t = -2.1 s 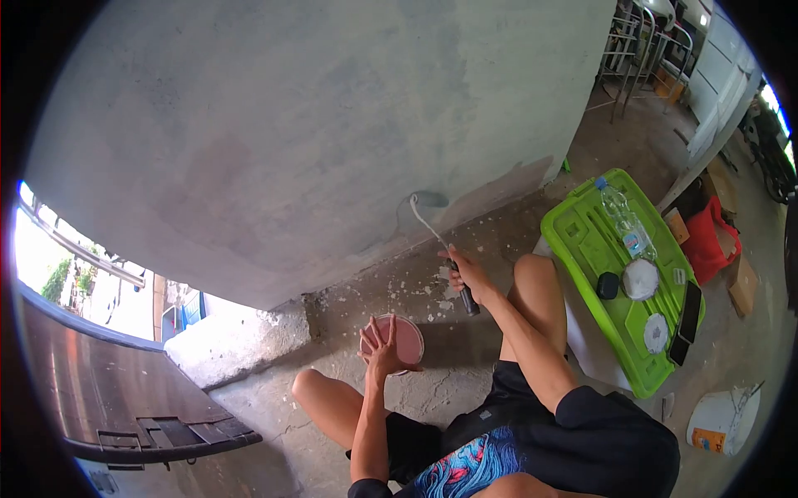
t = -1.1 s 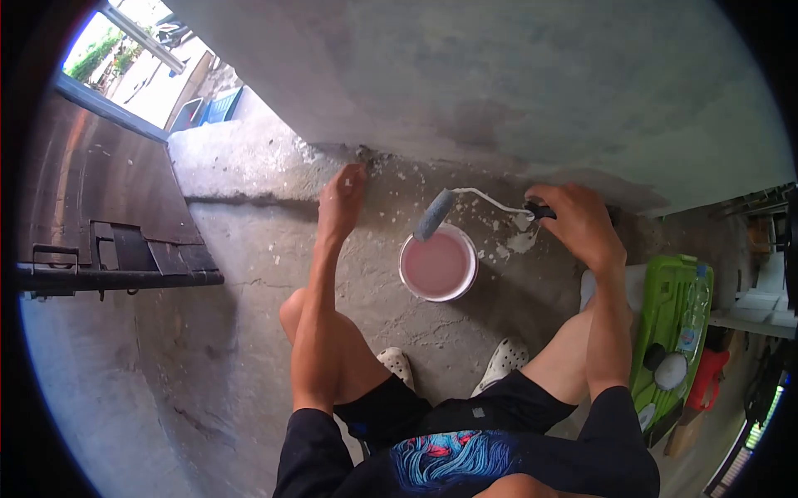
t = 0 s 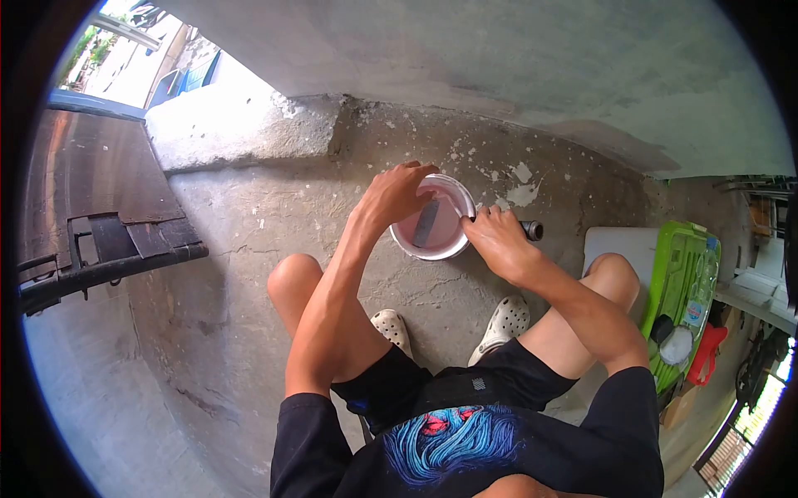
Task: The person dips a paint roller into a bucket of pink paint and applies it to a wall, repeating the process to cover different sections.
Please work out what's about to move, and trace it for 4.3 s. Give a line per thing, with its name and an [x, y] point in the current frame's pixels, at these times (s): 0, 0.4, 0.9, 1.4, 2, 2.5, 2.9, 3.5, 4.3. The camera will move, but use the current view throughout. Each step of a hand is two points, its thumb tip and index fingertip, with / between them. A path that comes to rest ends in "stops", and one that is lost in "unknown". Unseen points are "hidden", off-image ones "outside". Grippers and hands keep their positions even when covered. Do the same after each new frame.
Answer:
right hand: [489, 239]/[478, 230] [473, 243]/[470, 235] [471, 245]/[469, 237] [472, 244]/[469, 237] [484, 237]/[471, 227] [484, 240]/[480, 232] [484, 235]/[476, 210] [494, 227]/[478, 205] [489, 235]/[482, 231]

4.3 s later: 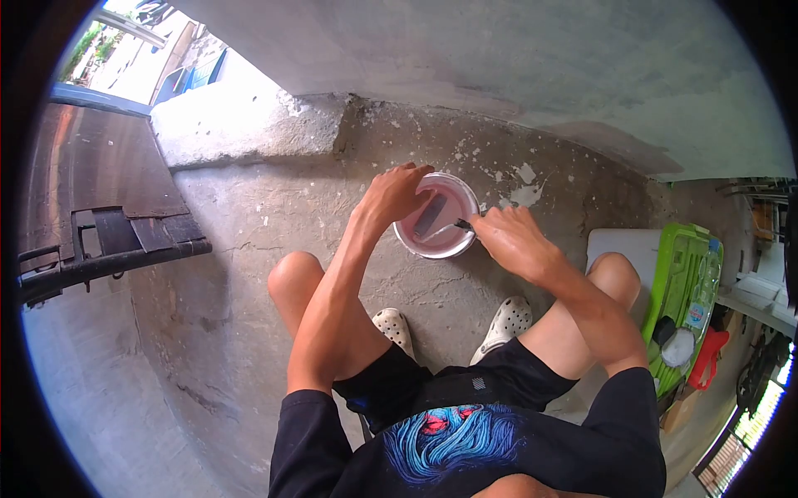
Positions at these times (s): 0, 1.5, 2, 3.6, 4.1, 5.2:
right hand: [492, 233]/[486, 229] [487, 241]/[483, 240] [478, 238]/[473, 234] [477, 232]/[475, 230] [471, 227]/[471, 228] [488, 227]/[491, 214]

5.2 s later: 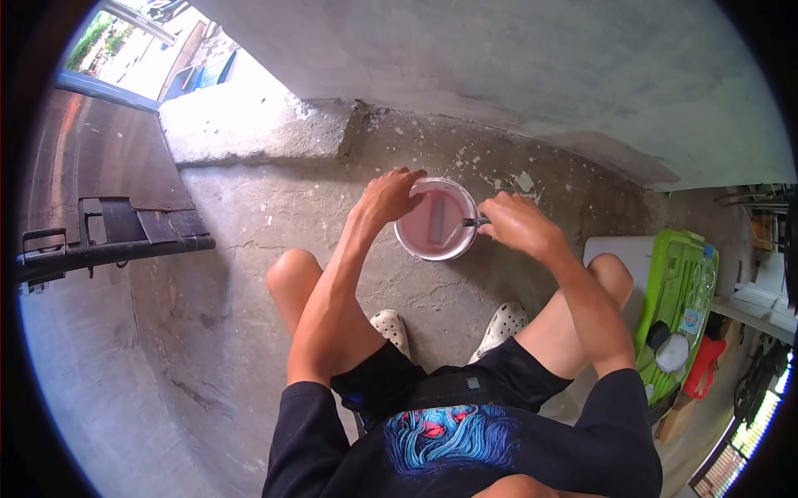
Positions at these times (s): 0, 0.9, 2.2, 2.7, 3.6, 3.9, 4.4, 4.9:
paint roller with black handle: [466, 223] [480, 216] [500, 200] [498, 195] [506, 195] [511, 172] [436, 69] outside
left hand: [423, 196]/[423, 174] [425, 191]/[427, 170] [427, 185]/[426, 167] [422, 182]/[427, 168] [376, 125]/[376, 114] [321, 111]/[322, 103] [357, 110]/[370, 110] [260, 88]/[312, 65]
right hand: [485, 230]/[488, 218] [507, 212]/[506, 214] [529, 200]/[528, 198] [530, 192]/[525, 187] [547, 196]/[543, 194] [564, 177]/[552, 174] [481, 124]/[460, 106] [286, 72]/[295, 22]

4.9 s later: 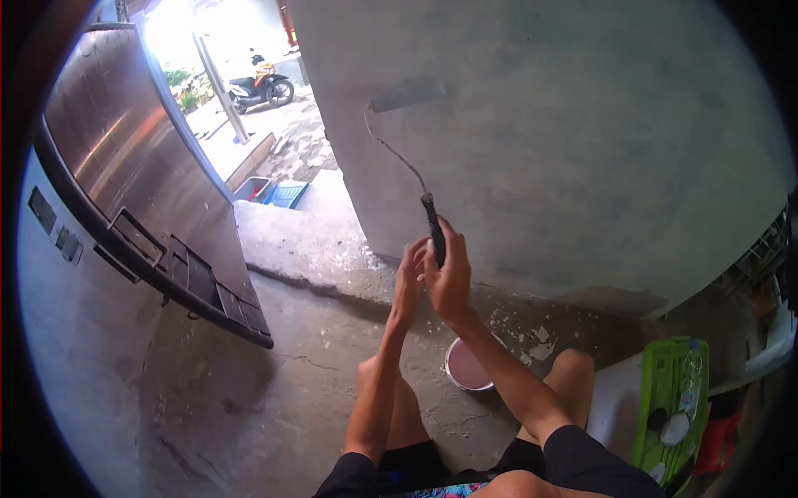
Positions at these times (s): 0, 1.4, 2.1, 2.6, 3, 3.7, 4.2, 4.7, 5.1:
paint roller with black handle: [425, 194] [355, 176] [345, 143] [348, 148] [369, 221] [359, 189] [374, 240] [379, 262] [368, 218]
left hand: [402, 247]/[428, 240] [357, 191]/[360, 207] [349, 159]/[355, 177] [353, 161]/[357, 181] [373, 235]/[375, 250] [366, 203]/[368, 217] [378, 251]/[378, 259] [381, 274]/[380, 285] [372, 229]/[375, 246]
right hand: [431, 247]/[443, 219] [477, 247]/[475, 235] [457, 251]/[456, 238] stops

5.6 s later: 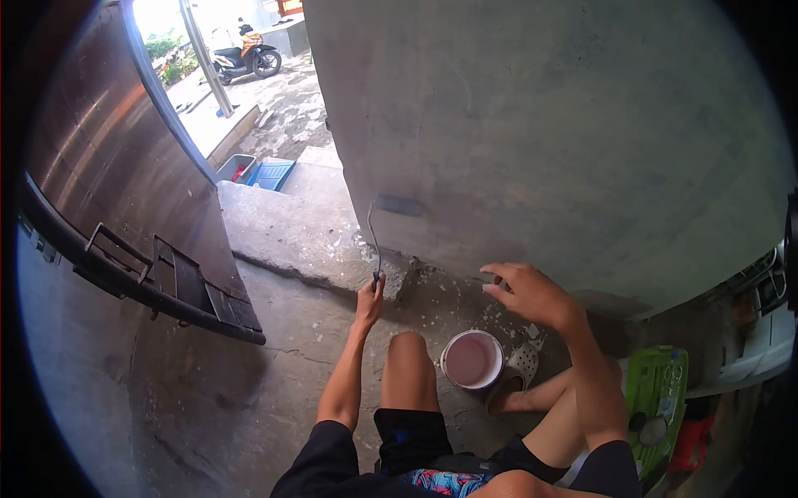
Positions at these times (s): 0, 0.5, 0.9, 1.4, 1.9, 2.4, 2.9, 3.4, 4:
paint roller with black handle: [378, 264] [384, 295] [385, 283] [384, 240] [389, 260] [391, 207] [426, 208] [443, 86] [407, 178]
left hand: [383, 276]/[379, 287] [385, 304]/[378, 317] [388, 293]/[381, 306] [387, 253]/[386, 265] [393, 272]/[389, 286] [393, 225]/[399, 243] [429, 229]/[428, 238] [444, 112]/[448, 140] [412, 196]/[416, 216]
right hand: [488, 288]/[486, 271] [490, 292]/[490, 276] [493, 289]/[492, 272] [485, 287]/[482, 270] [489, 287]/[486, 269] [492, 286]/[490, 266] [499, 275]/[499, 258] [506, 270]/[506, 253] [508, 270]/[508, 254]

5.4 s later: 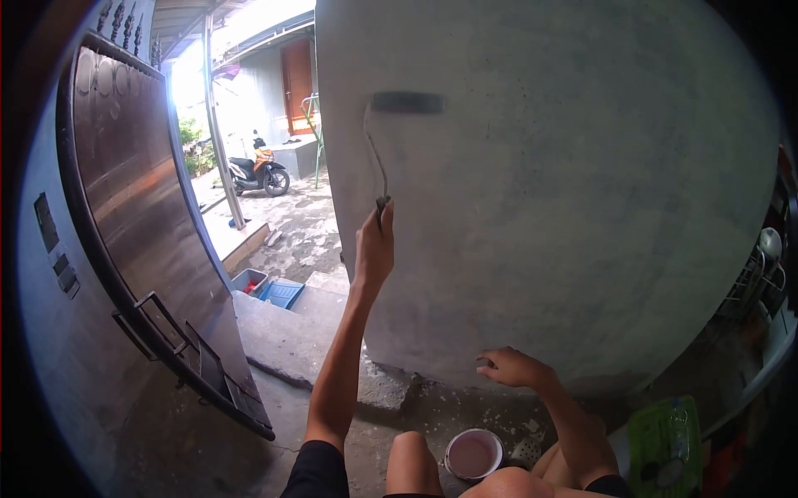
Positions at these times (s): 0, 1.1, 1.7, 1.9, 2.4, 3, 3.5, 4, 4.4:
paint roller with black handle: [384, 188] [393, 196] [430, 207] [433, 231] [443, 126] [402, 224] [344, 232] [362, 294] [347, 236]
left hand: [389, 206]/[389, 218] [397, 214]/[395, 229] [431, 227]/[424, 234] [438, 249]/[433, 256] [449, 147]/[443, 162] [409, 242]/[408, 250] [351, 245]/[354, 266] [369, 304]/[371, 322] [353, 248]/[357, 267]
right hand: [479, 371]/[479, 359] [485, 372]/[486, 361] [487, 367]/[487, 357] [490, 367]/[491, 356] [496, 363]/[496, 352] [491, 366]/[491, 355] stops

